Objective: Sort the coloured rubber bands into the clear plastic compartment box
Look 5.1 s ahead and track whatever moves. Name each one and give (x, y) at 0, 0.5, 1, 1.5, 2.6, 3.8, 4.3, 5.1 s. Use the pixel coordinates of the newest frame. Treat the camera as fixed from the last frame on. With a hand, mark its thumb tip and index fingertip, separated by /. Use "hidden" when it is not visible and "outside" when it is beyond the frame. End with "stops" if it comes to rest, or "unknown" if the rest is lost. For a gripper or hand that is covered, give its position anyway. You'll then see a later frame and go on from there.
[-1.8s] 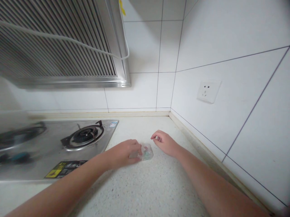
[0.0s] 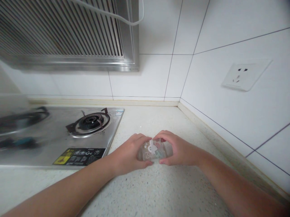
clear plastic compartment box: (155, 151) (153, 150) (153, 151) (152, 151) (152, 153) (151, 153) (151, 155) (152, 160)
clear plastic lid with white label: (154, 148) (153, 147) (153, 148) (151, 149) (151, 150) (151, 150) (151, 151) (159, 141)
bunch of green rubber bands: (158, 154) (153, 155) (150, 155) hidden hidden hidden hidden (157, 153)
left hand: (151, 165)/(154, 141) (143, 150)/(147, 137) (146, 162)/(150, 140) (146, 164)/(149, 136) (150, 167)/(149, 137) (151, 168)/(150, 147) (152, 169)/(150, 148) (154, 183)/(151, 140)
right hand: (162, 165)/(155, 141) (159, 165)/(161, 144) (162, 158)/(162, 152) (157, 161)/(153, 140) (154, 167)/(153, 148) (152, 168)/(151, 148) (152, 161)/(152, 150) (159, 145)/(157, 136)

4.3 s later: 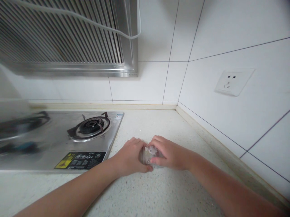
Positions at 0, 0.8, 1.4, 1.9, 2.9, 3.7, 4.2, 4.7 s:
clear plastic lid with white label: (150, 154) (158, 144) (155, 153) (153, 155) (152, 156) stops
left hand: (152, 172)/(149, 151) (154, 184)/(150, 143) (153, 175)/(146, 150) (154, 178)/(145, 150) (149, 180)/(146, 149) (140, 148)/(138, 151) stops
right hand: (152, 163)/(152, 152) (158, 148)/(156, 139) (161, 170)/(153, 148) (161, 169)/(157, 150) (162, 173)/(154, 147) (162, 151)/(157, 150) (163, 149)/(159, 150) (163, 149)/(159, 150)

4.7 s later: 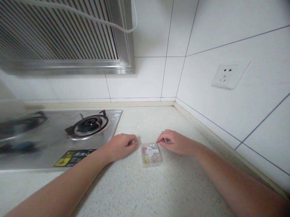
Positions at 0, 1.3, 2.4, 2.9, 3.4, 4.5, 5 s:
clear plastic lid with white label: (151, 153) (151, 153) (151, 153) (151, 153) (152, 153) (157, 133) (164, 127)
left hand: (139, 144)/(137, 147) (138, 147)/(139, 148) (144, 164)/(143, 141) (147, 171)/(146, 149) (148, 169)/(146, 149) (147, 170)/(145, 131) (147, 171)/(150, 144)
right hand: (161, 143)/(158, 144) (161, 143)/(157, 145) (159, 144)/(156, 141) (155, 171)/(147, 148) (155, 168)/(147, 149) (158, 136)/(153, 133) (170, 118)/(160, 124)

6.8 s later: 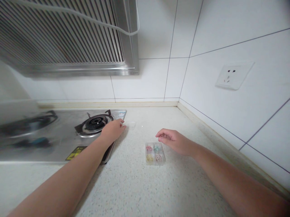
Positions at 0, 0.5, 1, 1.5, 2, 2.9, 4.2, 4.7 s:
clear plastic compartment box: (155, 154) (155, 154) (155, 154) (156, 153) (157, 153) (158, 156) (161, 157) (163, 157)
bunch of pink rubber bands: (149, 148) (149, 148) (149, 148) (151, 147) (151, 146) (153, 148) hidden (157, 145)
left hand: (125, 126)/(124, 123) (143, 136)/(141, 136) (152, 174)/(151, 146) (151, 170)/(153, 143) (152, 171)/(154, 142) (156, 171)/(156, 141) (157, 171)/(158, 143) (159, 173)/(158, 145)
right hand: (159, 139)/(156, 138) (159, 141)/(157, 142) (160, 143)/(158, 144) (159, 142)/(157, 143) (160, 143)/(157, 141) (154, 149)/(154, 147) (156, 149)/(157, 150) (158, 144)/(159, 146)

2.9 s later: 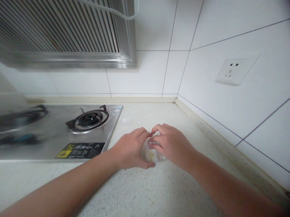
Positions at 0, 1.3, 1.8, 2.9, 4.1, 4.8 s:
bunch of pink rubber bands: (150, 144) hidden (154, 141) (148, 135) (148, 134) (147, 132)
left hand: (152, 167)/(153, 138) (154, 167)/(155, 139) (155, 169)/(155, 141) (149, 136)/(148, 140) (149, 133)/(146, 137) (146, 133)/(147, 136)
right hand: (151, 146)/(151, 143) (152, 146)/(154, 146) (155, 140)/(156, 142) (151, 134)/(150, 134) (154, 144)/(154, 145) (154, 141)/(156, 143)

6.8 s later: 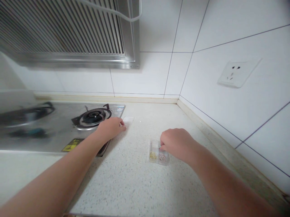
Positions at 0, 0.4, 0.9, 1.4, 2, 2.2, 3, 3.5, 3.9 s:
bunch of green rubber bands: (161, 149) (161, 149) (161, 149) (161, 149) (161, 148) (161, 148) (162, 135) (165, 132) (165, 132)
left hand: (126, 128)/(123, 127) (128, 125)/(124, 125) (131, 126)/(129, 129) (133, 128)/(130, 131) (135, 130)/(131, 132) (135, 129)/(131, 132) (149, 138)/(150, 139) (163, 148)/(162, 150) (162, 147)/(156, 151)
right hand: (163, 147)/(166, 145) (167, 145)/(166, 145) (165, 147)/(164, 145) (166, 146)/(165, 147) (164, 145)/(166, 147) (164, 145)/(167, 146) (163, 136)/(164, 137) (166, 130)/(167, 132) (165, 131)/(167, 133)

